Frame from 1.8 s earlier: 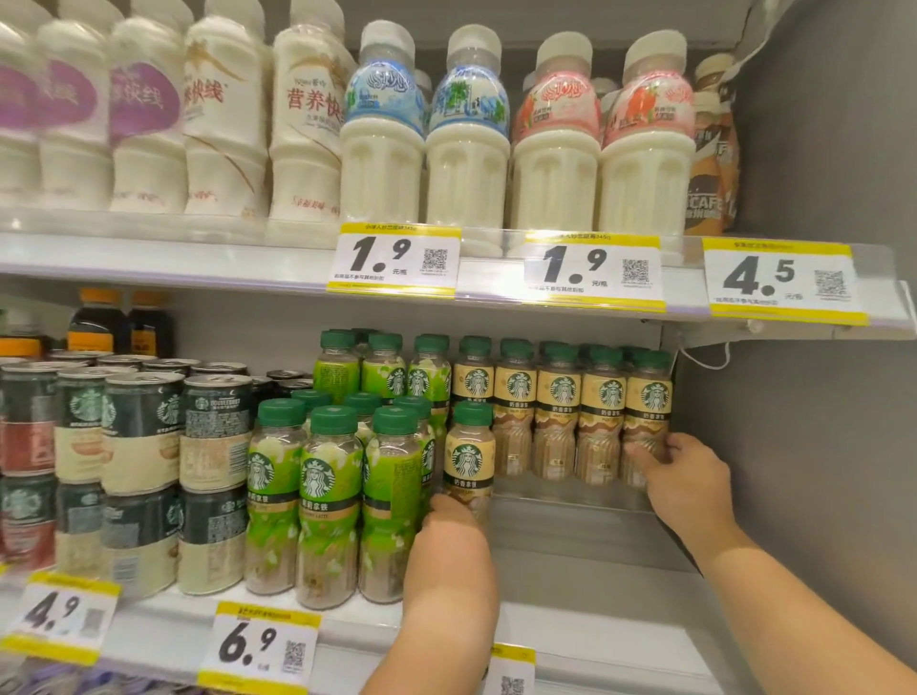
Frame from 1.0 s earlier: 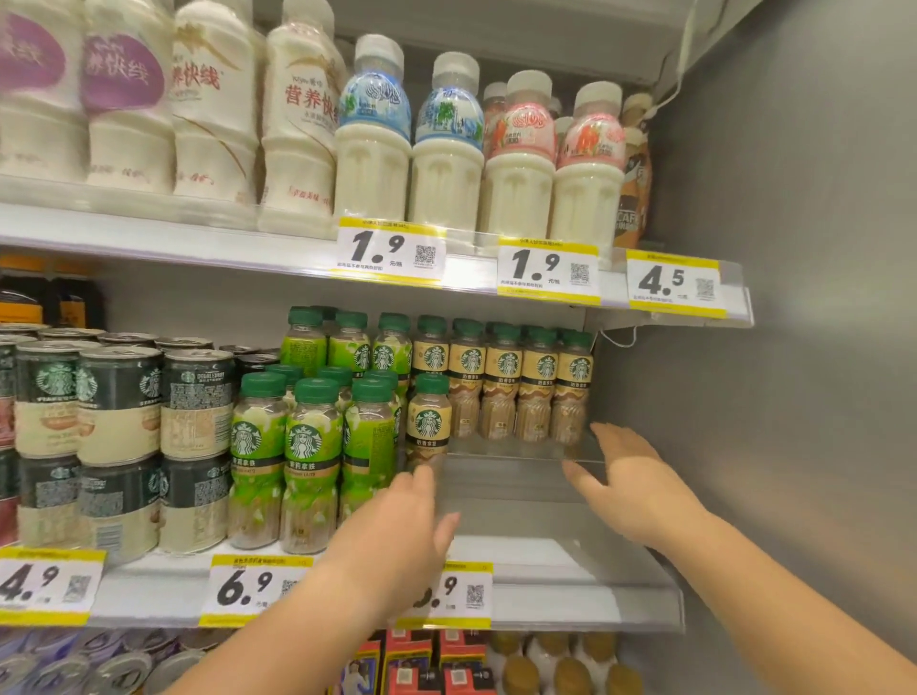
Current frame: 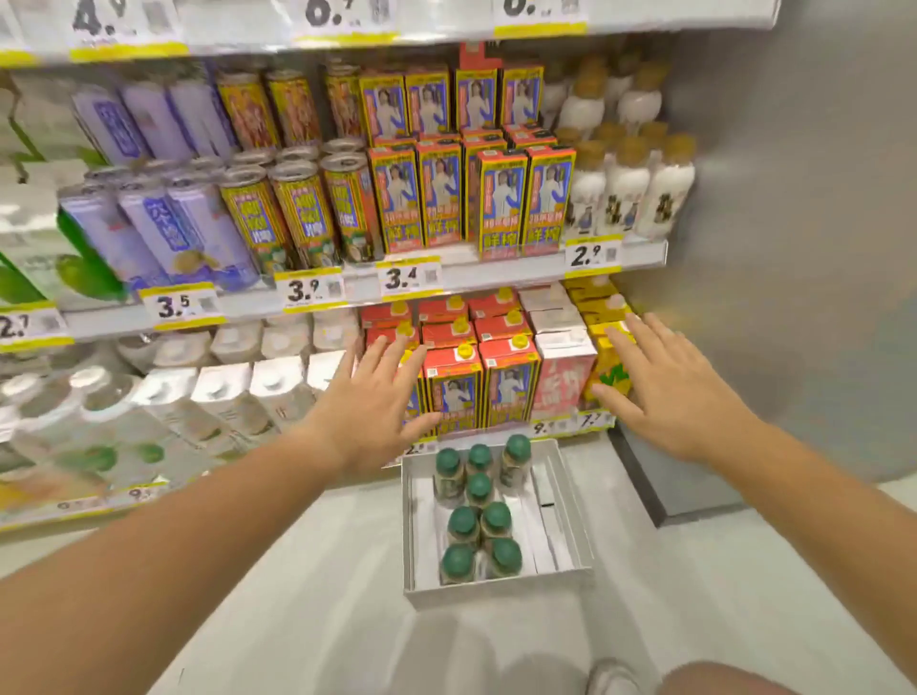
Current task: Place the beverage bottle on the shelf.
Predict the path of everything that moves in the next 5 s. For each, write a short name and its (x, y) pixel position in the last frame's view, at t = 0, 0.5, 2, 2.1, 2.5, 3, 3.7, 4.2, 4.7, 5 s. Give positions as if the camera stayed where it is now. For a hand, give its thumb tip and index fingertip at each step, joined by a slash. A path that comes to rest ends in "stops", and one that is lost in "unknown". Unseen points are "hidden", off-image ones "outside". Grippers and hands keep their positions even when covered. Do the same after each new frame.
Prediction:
beige Starbucks coffee bottle: (449, 473) (449, 473) hidden outside outside outside outside outside outside outside
beige Starbucks coffee bottle: (514, 461) (514, 461) hidden outside outside outside outside outside outside outside
left hand: (440, 412)/(418, 345) (432, 503)/(418, 476) unknown
right hand: (595, 385)/(613, 327) (531, 484)/(545, 456) unknown

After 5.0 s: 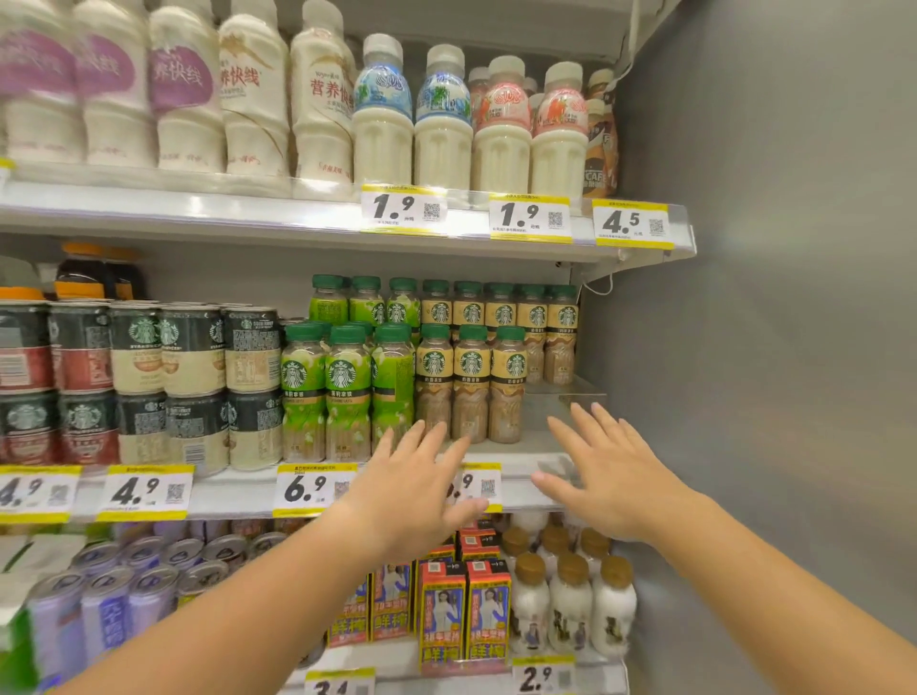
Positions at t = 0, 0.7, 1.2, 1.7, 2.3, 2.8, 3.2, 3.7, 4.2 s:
beige Starbucks coffee bottle: hidden outside outside outside outside outside (399, 669) (507, 366) (524, 399)
beige Starbucks coffee bottle: hidden outside outside outside outside outside (521, 666) (587, 363) (588, 393)
left hand: (485, 500)/(466, 433) outside outside outside outside outside unknown
right hand: (537, 470)/(549, 410) outside outside outside outside outside unknown

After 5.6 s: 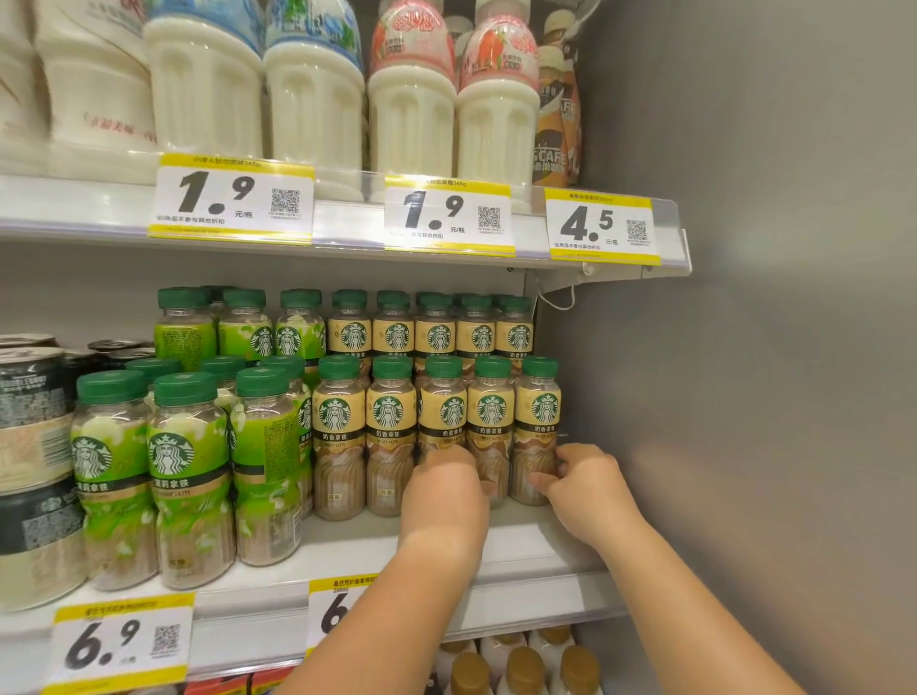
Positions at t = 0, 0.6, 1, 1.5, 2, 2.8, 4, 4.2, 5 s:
beige Starbucks coffee bottle: outside outside outside outside outside outside (203, 569) (269, 453) (326, 474)
beige Starbucks coffee bottle: outside outside outside outside outside outside (426, 564) (441, 433) (413, 474)
left hand: (486, 479)/(464, 481) (477, 496)/(447, 500) outside/(410, 547) outside outside outside (226, 604)/(227, 585) (301, 465)/(286, 452) (357, 520)/(310, 531)
right hand: (532, 475)/(539, 474) (542, 486)/(565, 456) (515, 634)/(533, 530) outside outside outside (414, 585)/(422, 512) (434, 429)/(437, 391) (407, 512)/(430, 450)

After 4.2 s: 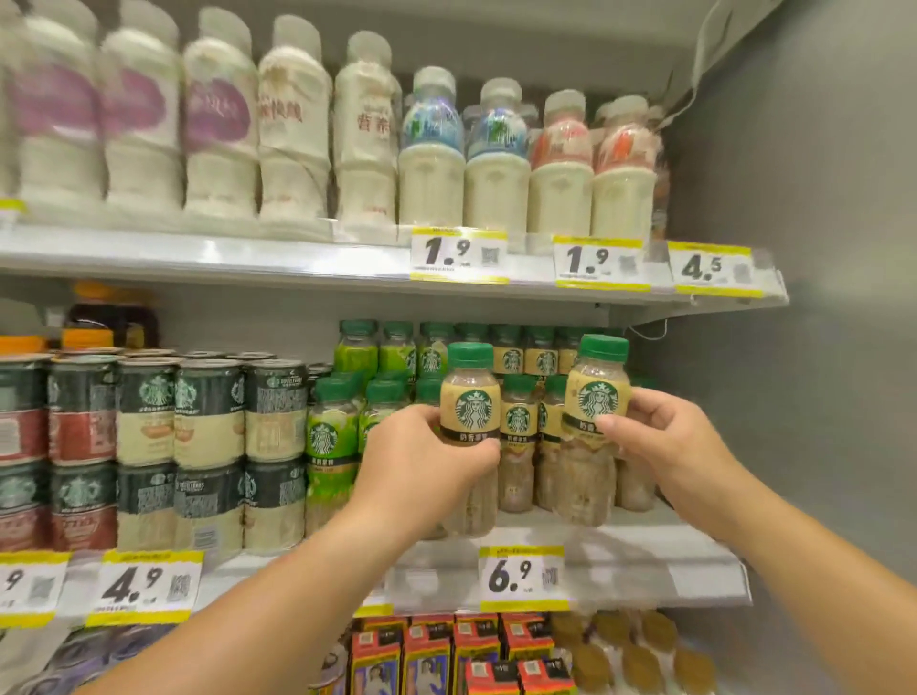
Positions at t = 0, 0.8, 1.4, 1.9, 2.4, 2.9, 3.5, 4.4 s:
beige Starbucks coffee bottle: (468, 436) (496, 460) (484, 454) (482, 456) (478, 450) stops
beige Starbucks coffee bottle: (590, 428) (557, 467) (521, 459) (521, 460) (523, 434) stops
left hand: (497, 444)/(480, 436) (515, 501)/(488, 502) (501, 484)/(457, 476) (493, 490)/(457, 481) (500, 617)/(465, 512) outside outside outside
right hand: (594, 422)/(584, 396) (563, 491)/(561, 452) (516, 490)/(532, 462) (519, 489)/(531, 468) (552, 575)/(554, 483) outside outside outside

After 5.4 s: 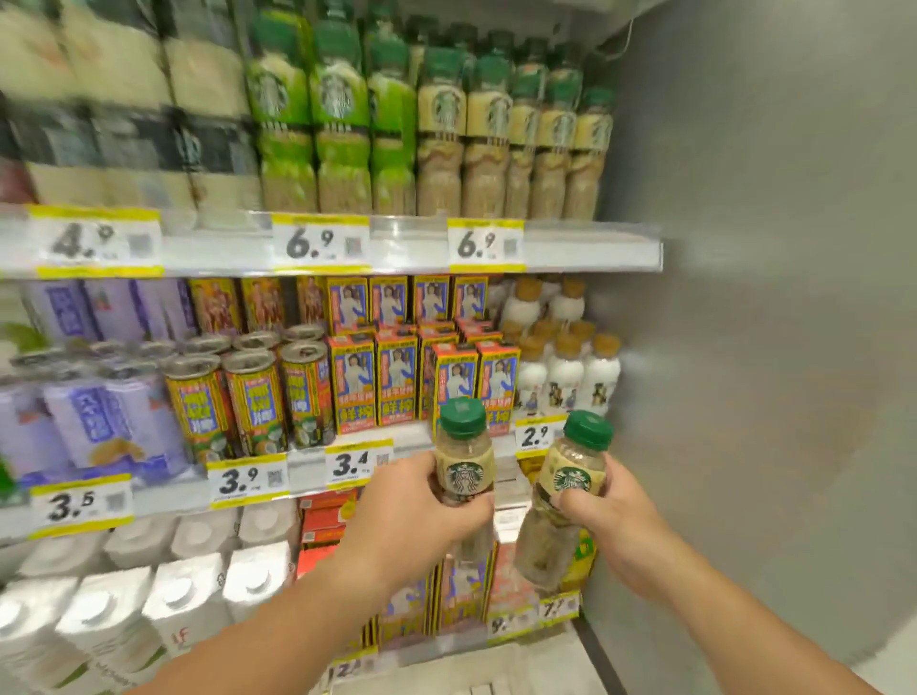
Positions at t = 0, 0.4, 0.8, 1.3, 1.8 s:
beige Starbucks coffee bottle: (464, 480) (526, 215) (563, 72) (568, 136) (562, 141)
beige Starbucks coffee bottle: (562, 499) (674, 203) (666, 55) (627, 146) (625, 146)
left hand: (494, 500)/(475, 488) (556, 236)/(531, 245) (591, 78)/(562, 106) (581, 157)/(552, 177) (562, 201)/(531, 214)
right hand: (553, 505)/(546, 463) (628, 223)/(625, 200) (622, 70)/(624, 75) (596, 157)/(594, 147) (594, 203)/(605, 200)

